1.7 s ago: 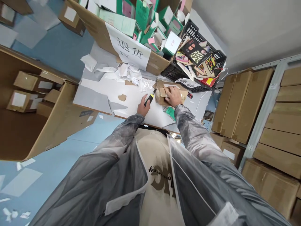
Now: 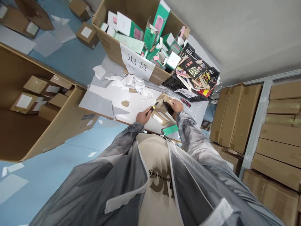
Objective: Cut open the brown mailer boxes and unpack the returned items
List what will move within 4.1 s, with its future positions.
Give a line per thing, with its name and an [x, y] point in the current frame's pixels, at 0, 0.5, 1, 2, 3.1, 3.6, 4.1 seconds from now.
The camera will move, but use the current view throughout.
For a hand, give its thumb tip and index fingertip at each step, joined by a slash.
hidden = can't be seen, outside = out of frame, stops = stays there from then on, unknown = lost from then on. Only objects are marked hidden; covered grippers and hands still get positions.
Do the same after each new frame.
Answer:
black and yellow utility knife: [151, 110] [158, 105] [156, 115] [134, 108] stops
green product carton: [170, 130] [170, 130] [170, 130] [168, 128] [168, 132] [169, 135] [171, 138]
left hand: [151, 111]/[151, 106] [158, 106]/[157, 100] [153, 114]/[153, 109] [154, 130]/[153, 126] [163, 136]/[168, 128] [177, 147]/[178, 134] [180, 148]/[183, 134]
right hand: [167, 101]/[168, 98] [166, 104]/[168, 100] [165, 100]/[166, 103] [171, 124]/[174, 123] unknown

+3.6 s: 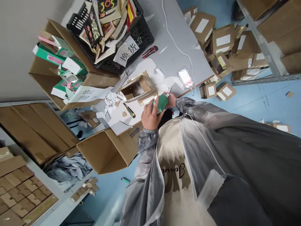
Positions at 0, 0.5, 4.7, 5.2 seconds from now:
pale blue bottle with steel lid: hidden hidden [124, 98] [118, 105]
left hand: [166, 110]/[157, 97] [168, 108]/[156, 95] [112, 107]/[127, 93] [118, 104]/[117, 98]

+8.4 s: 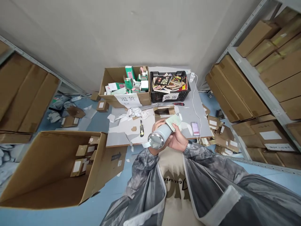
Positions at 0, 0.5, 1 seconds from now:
green product carton: [174, 122] [165, 136] [160, 143]
pale blue bottle with steel lid: hidden [141, 133] [150, 140]
right hand: [168, 122]/[163, 125] [171, 125]/[164, 128] [162, 135]/[160, 134]

